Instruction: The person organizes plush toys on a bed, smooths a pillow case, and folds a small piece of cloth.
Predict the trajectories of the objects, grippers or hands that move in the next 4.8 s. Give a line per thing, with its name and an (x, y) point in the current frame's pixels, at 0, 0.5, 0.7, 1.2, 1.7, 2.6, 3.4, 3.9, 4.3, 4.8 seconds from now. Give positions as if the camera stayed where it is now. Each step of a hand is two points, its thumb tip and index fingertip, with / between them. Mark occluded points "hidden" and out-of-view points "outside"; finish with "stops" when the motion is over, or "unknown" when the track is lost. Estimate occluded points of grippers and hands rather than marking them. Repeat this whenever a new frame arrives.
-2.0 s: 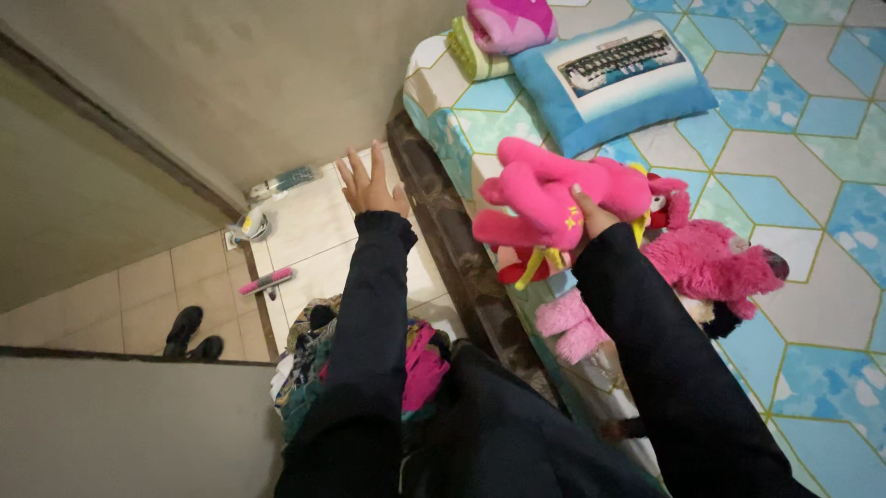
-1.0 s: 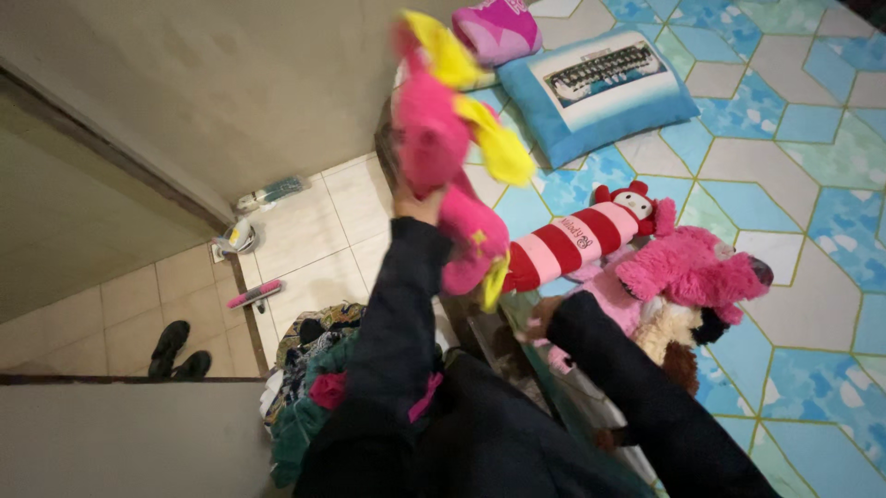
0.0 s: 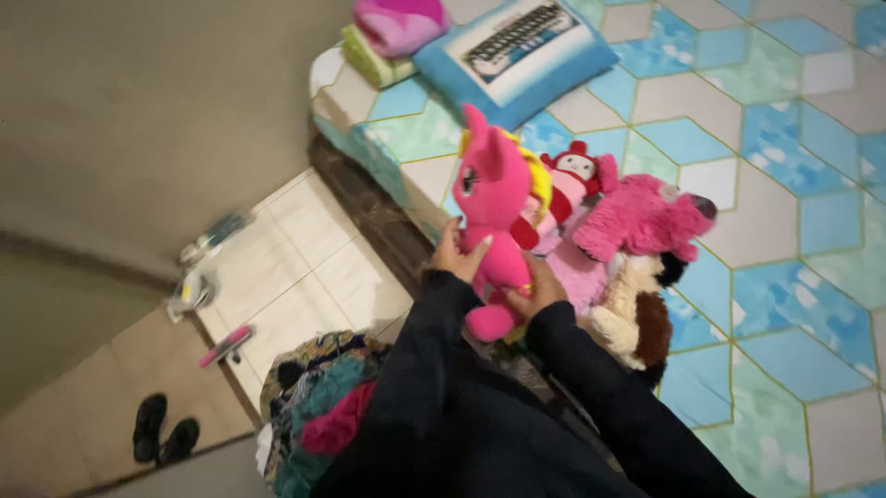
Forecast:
pink pony plush with yellow mane: (493, 228) (600, 192) (591, 209) (595, 201) stops
left hand: (489, 241)/(463, 220) (487, 264)/(485, 255) (468, 263)/(466, 253) (531, 267)/(534, 260) (636, 321)/(639, 318) outside outside outside outside outside
right hand: (506, 293)/(522, 250) (598, 240)/(629, 219) (592, 241)/(626, 227) (647, 316)/(665, 300) outside/(816, 496) outside outside outside outside outside

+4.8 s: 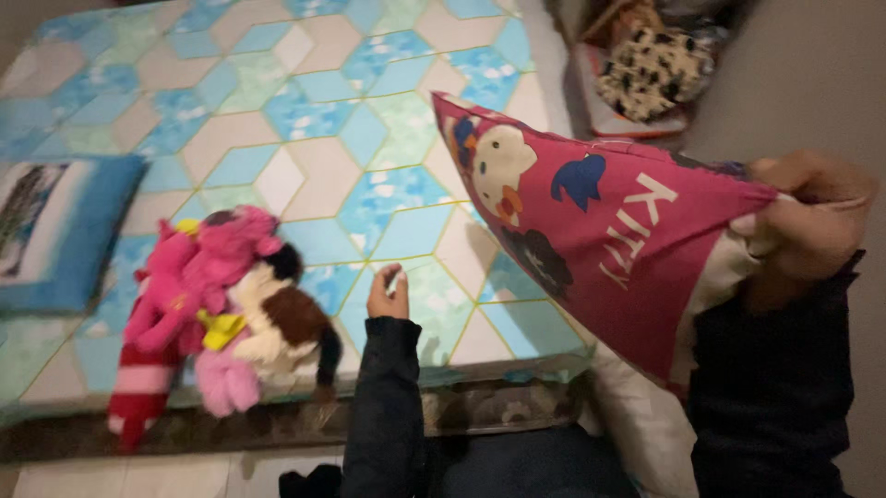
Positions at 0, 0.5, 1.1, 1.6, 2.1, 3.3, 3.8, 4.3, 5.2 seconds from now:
pink Hello Kitty pillow: (602, 221) (411, 330) (236, 410) (80, 474) outside outside outside outside outside
left hand: (403, 275)/(396, 266) (198, 384)/(160, 385) outside outside outside outside outside outside outside
right hand: (749, 215)/(759, 222) (436, 270)/(445, 263) (173, 291)/(183, 281) (114, 256)/(107, 252) (68, 327)/(63, 328) outside outside outside outside

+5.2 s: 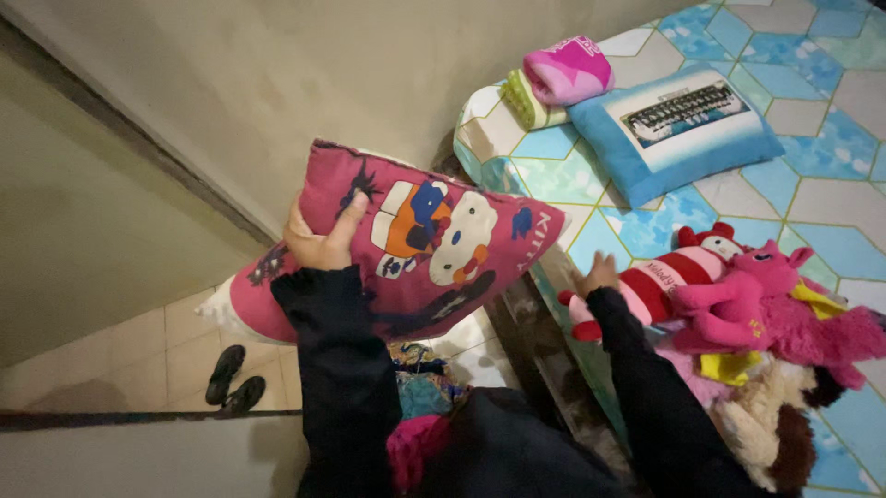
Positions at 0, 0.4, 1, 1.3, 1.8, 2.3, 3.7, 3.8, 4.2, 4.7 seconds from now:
pink Hello Kitty pillow: (401, 252) (404, 264) (425, 271) (478, 289) (532, 265) (533, 270) (506, 245) (505, 243) (487, 261) (480, 247)
left hand: (363, 198)/(337, 180) (347, 219)/(321, 198) (274, 175)/(235, 168) (422, 176)/(412, 163) (513, 238)/(500, 220) (491, 246)/(471, 230) (441, 204)/(449, 201) (439, 205)/(448, 202) (406, 213)/(417, 209) (381, 217)/(409, 207)
right hand: (567, 266)/(600, 241) (531, 249)/(550, 217) (570, 230)/(569, 233) (500, 236)/(502, 237) (580, 194)/(579, 203) (585, 199)/(577, 198) (558, 235)/(586, 208) (522, 245)/(548, 203) (567, 217)/(591, 198) (570, 202)/(593, 182)

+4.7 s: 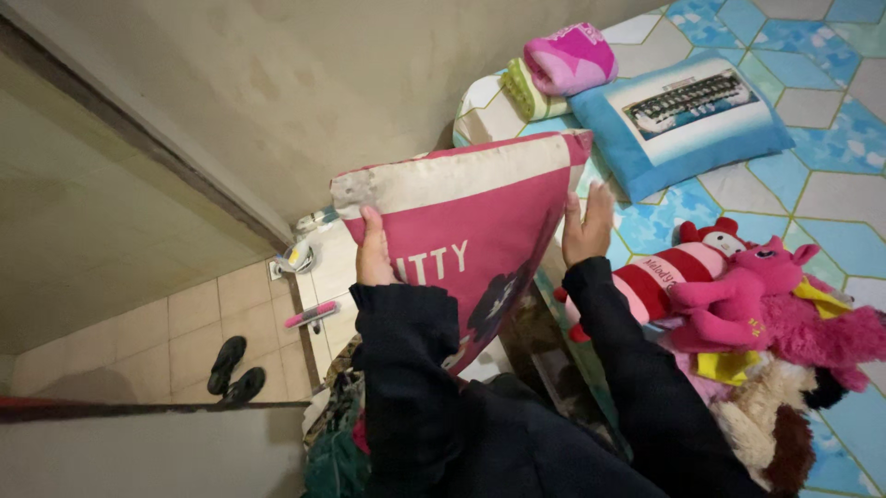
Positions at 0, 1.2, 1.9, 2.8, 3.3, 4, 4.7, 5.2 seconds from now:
pink Hello Kitty pillow: (468, 242) (505, 239) (552, 215) (506, 204) (444, 218) (423, 233) (494, 238) (495, 239)
left hand: (365, 211)/(396, 201) (451, 211)/(381, 187) (524, 273)/(506, 242) (413, 254)/(429, 238) (418, 243)/(413, 223) (422, 252)/(400, 232) (512, 268)/(485, 240) (417, 253)/(370, 230)
right hand: (563, 196)/(588, 175) (560, 200)/(559, 179) (638, 163)/(630, 160) (709, 182)/(683, 178) (545, 224)/(556, 202) (504, 242)/(505, 228) (511, 197)/(524, 182) (533, 188)/(538, 183)

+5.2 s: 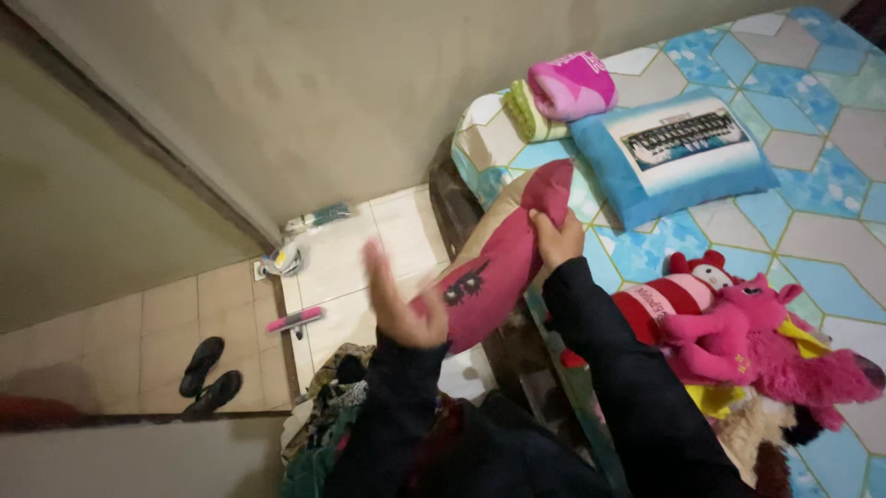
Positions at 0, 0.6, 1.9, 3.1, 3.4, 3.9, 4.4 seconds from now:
pink Hello Kitty pillow: (496, 263) (541, 247) (419, 225) (430, 258) (438, 263) (443, 276) (469, 285)
left hand: (424, 278)/(379, 252) (401, 274)/(424, 269) (412, 256)/(395, 234) (419, 291)/(411, 267) (427, 312)/(415, 286) (422, 329)/(416, 301) (474, 314)/(460, 287)
right hand: (538, 215)/(543, 211) (631, 166)/(617, 149) (497, 278)/(508, 243) (585, 209)/(595, 192) (512, 225)/(525, 200) (543, 209)/(560, 205) (515, 217)/(534, 169)

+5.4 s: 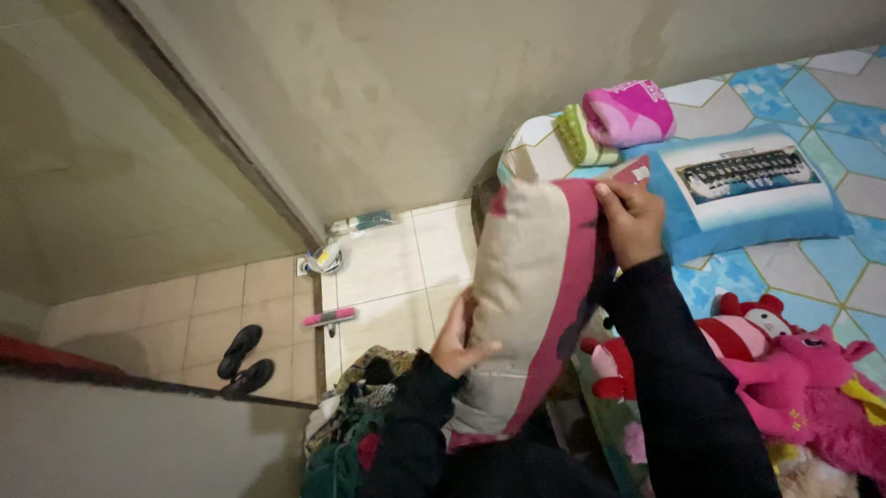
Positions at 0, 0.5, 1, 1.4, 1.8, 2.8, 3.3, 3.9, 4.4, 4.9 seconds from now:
pink Hello Kitty pillow: (533, 297) (537, 275) (531, 287) (513, 281) (493, 294) (560, 294) (539, 305) (484, 278) (471, 290) (505, 279)
left hand: (498, 342)/(475, 284) (467, 249)/(479, 262) (475, 250)/(496, 249) (447, 253)/(462, 251) (364, 263)/(392, 262) (551, 282)/(545, 262) (508, 274)/(509, 274) (449, 270)/(449, 253) (384, 286)/(403, 248) (415, 234)/(414, 226)
right hand: (600, 190)/(597, 187) (574, 222)/(565, 225) (533, 272)/(537, 234) (544, 255)/(557, 215) (623, 210)/(635, 194) (586, 220)/(591, 205) (585, 231)/(611, 191) (549, 263)/(574, 218) (542, 244)/(543, 238) (574, 220)/(573, 216)

